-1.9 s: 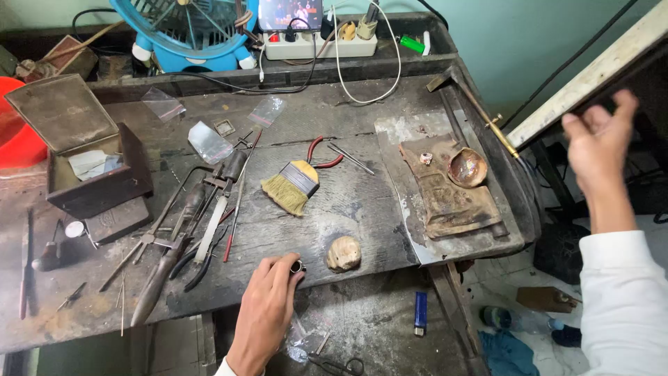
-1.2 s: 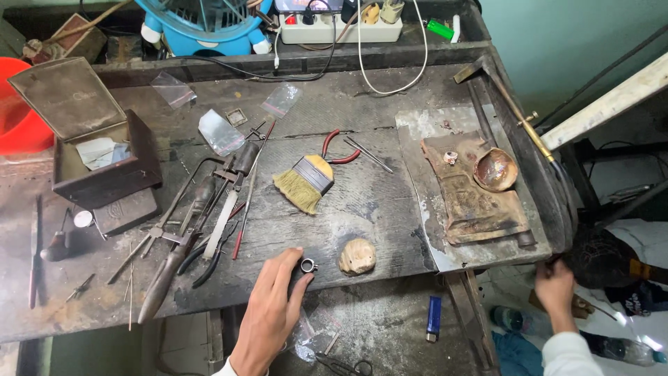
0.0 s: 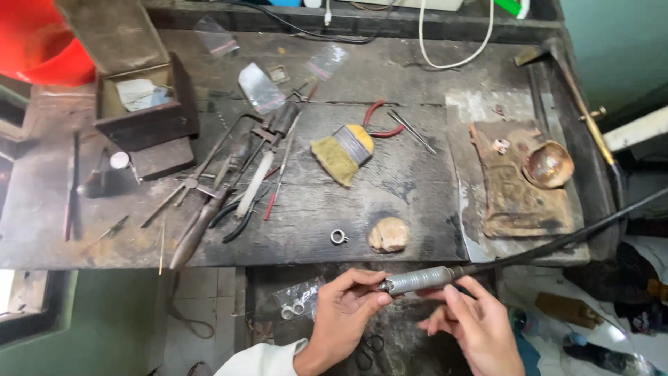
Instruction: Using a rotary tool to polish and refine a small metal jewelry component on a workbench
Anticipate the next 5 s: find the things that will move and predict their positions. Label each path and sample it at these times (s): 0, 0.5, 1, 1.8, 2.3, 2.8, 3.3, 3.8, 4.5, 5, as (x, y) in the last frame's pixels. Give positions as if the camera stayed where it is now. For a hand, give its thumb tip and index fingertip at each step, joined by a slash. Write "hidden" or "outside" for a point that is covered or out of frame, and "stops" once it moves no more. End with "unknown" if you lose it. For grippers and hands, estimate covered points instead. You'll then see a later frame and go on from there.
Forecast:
silver rotary tool handpiece: (420, 280) (420, 212) stops
small metal chuck key: hidden hidden hidden hidden hidden (400, 250) (412, 264) (423, 260) (438, 268) (421, 271)
jeweler's saw with wooden handle: (209, 190) (209, 190) (209, 190) (209, 190) (209, 190) (218, 180) (228, 170) (227, 191) (219, 201) (219, 201)
left hand: (388, 299)/(383, 280) (342, 220)/(345, 218) (294, 84)/(293, 87) outside (339, 285)/(344, 274) (260, 203)/(236, 188) (234, 214)/(224, 194) (219, 149)/(213, 139) (220, 116)/(214, 108) (335, 250)/(337, 235)
right hand: (449, 291)/(439, 288) (420, 224)/(427, 203) (438, 229)/(442, 214) outside (353, 269)/(336, 241) (406, 260)/(393, 253) (421, 265)/(410, 262) (431, 261)/(423, 257) (447, 268)/(441, 268) (430, 273)/(423, 272)

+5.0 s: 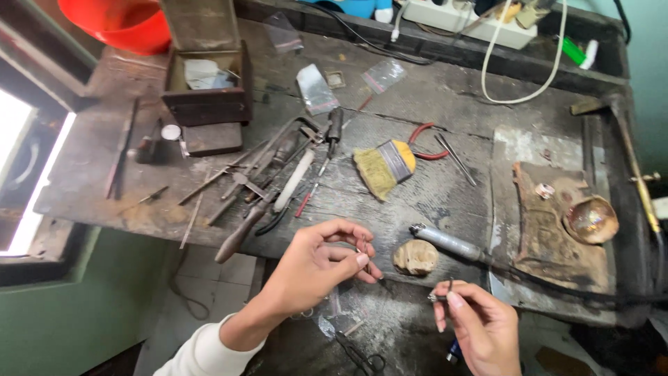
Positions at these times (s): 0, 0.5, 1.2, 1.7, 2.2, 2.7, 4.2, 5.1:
small metal chuck key: (441, 297) (448, 299) (445, 298) (447, 298) stops
thin metal burr bit: (367, 267) (372, 265) (361, 265) (290, 230) (221, 197) hidden hidden hidden
flat silver file: (294, 179) (294, 179) (294, 179) (294, 179) (294, 179) (294, 179) (308, 167) (300, 151)
left hand: (366, 257)/(370, 243) (374, 260)/(378, 258) (362, 270)/(352, 262) (333, 259)/(343, 230) (225, 179)/(214, 177) (321, 247)/(302, 254) (298, 179)/(297, 166) (279, 182)/(292, 193)
right hand: (451, 300)/(443, 298) (458, 301)/(448, 296) (455, 300)/(445, 296) (457, 299)/(448, 298) (461, 295)/(453, 290) (458, 299)/(451, 293) (466, 296)/(459, 289) (461, 299)/(453, 294)

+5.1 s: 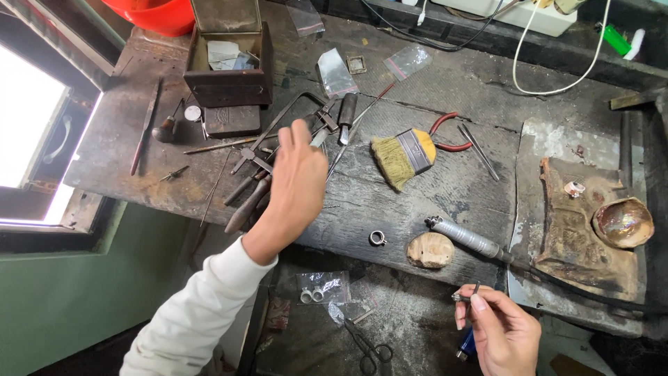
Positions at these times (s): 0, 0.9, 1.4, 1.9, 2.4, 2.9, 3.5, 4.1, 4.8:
small metal chuck key: (466, 298) (465, 302) (465, 301) (463, 299) (465, 299) (464, 299) (468, 299) (468, 298) (477, 282)
thin metal burr bit: hidden (369, 268) (375, 280) (374, 284) hidden hidden hidden hidden hidden
flat silver file: (319, 139) (316, 160) stops
left hand: (297, 169)/(309, 181) (368, 269)/(370, 262) (375, 284)/(372, 283) (375, 289)/(385, 275) (329, 256)/(336, 243) (282, 216)/(277, 207) (305, 166)/(307, 164) (311, 162)/(309, 153) (355, 229)/(366, 225)
right hand: (476, 300)/(468, 295) (475, 306)/(467, 299) (475, 305)/(467, 299) (474, 304)/(466, 301) (475, 303)/(467, 300) (475, 303)/(466, 298) (478, 303)/(471, 299) (479, 302)/(471, 297) (492, 285)/(481, 282)

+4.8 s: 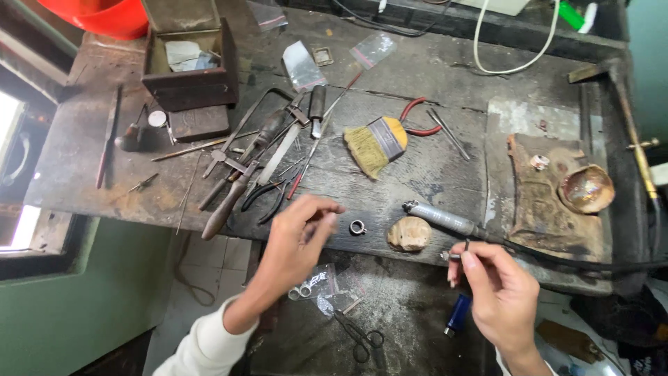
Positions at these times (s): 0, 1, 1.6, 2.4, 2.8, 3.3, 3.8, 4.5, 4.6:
silver rotary tool handpiece: (440, 218) (444, 251) (442, 254) (433, 248) (436, 251) (419, 246) (420, 246) (422, 248) (415, 248)
small metal chuck key: (454, 255) (476, 235) (472, 236) (439, 236) (433, 236) (426, 236) (418, 236) (427, 239) (426, 238)
thin metal burr bit: hidden (405, 229) (399, 238) (381, 230) (379, 231) (383, 231) (385, 233) stops
left hand: (333, 218)/(343, 213) (396, 223)/(392, 221) (388, 234)/(387, 231) (374, 235)/(373, 236) (376, 237)/(374, 237) (380, 237)/(376, 235) (382, 236)/(377, 232) (383, 241)/(382, 236) (384, 240)/(382, 237)
right hand: (468, 256)/(458, 254) (493, 239)/(493, 235) (487, 239)/(487, 235) (452, 248)/(451, 239) (434, 244)/(421, 233) (432, 246)/(414, 228) (442, 243)/(422, 224) (439, 242)/(429, 213) (443, 243)/(420, 233)

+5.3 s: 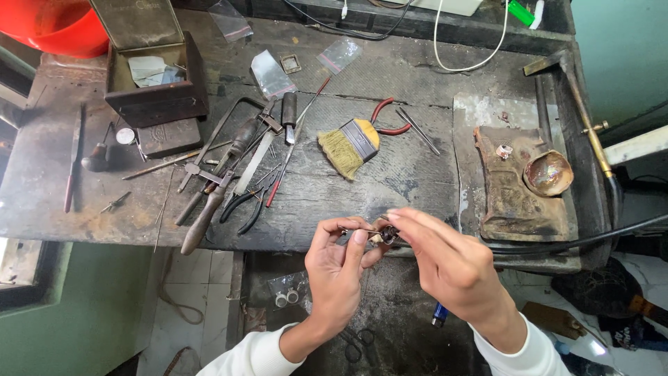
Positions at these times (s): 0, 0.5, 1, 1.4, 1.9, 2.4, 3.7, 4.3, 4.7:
silver rotary tool handpiece: (394, 238) (381, 238) (388, 235) (387, 239) (391, 242) (394, 242) (398, 249) (391, 255) (388, 254)
small metal chuck key: (390, 227) (384, 229) (393, 225) (397, 227) (401, 229) (404, 238) (390, 248) hidden hidden
thin metal burr bit: (362, 231) (362, 227) (362, 228) (363, 229) (365, 233) (364, 233) (360, 244) (371, 254) (370, 257)
left hand: (359, 235)/(357, 230) (359, 231)/(359, 226) (361, 231)/(362, 224) (362, 230)/(363, 230) (368, 237)/(365, 242) (365, 237)/(366, 245) (389, 258)/(377, 239) (384, 258)/(375, 258) (382, 258)/(377, 261)
right hand: (410, 234)/(394, 220) (394, 242)/(391, 226) (402, 233)/(392, 205) (389, 256)/(387, 240) (412, 242)/(397, 240) (408, 253)/(396, 228) (396, 257)/(388, 242) (412, 259)/(390, 242) (406, 277)/(399, 261)

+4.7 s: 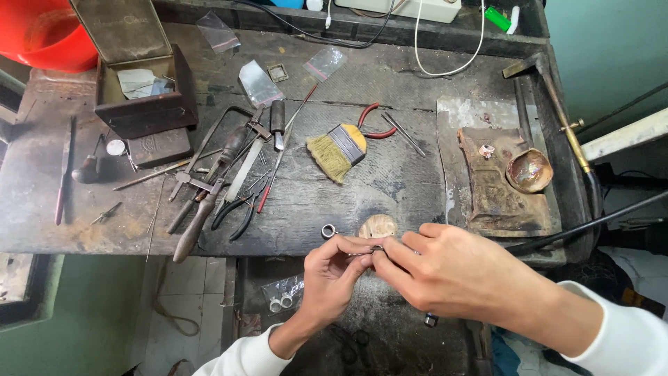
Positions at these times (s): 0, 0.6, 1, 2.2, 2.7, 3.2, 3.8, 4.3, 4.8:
silver rotary tool handpiece: (377, 251) (378, 254) (379, 255) (387, 252) (385, 253) (386, 253) (391, 258) (389, 257) (386, 253)
left hand: (370, 255)/(366, 258) (369, 258)/(371, 261) (373, 258)/(368, 264) (376, 255)/(376, 247) (383, 260)/(381, 247) (376, 254)/(377, 254) (381, 257)/(383, 259) (379, 258)/(378, 261) (377, 253)/(376, 258)
right hand: (393, 271)/(387, 257) (392, 282)/(391, 263) (387, 272)/(390, 252) (424, 260)/(403, 246) (410, 264)/(396, 246) (412, 260)/(400, 247) (417, 264)/(408, 250) (406, 270)/(404, 257) (401, 262)/(398, 244)

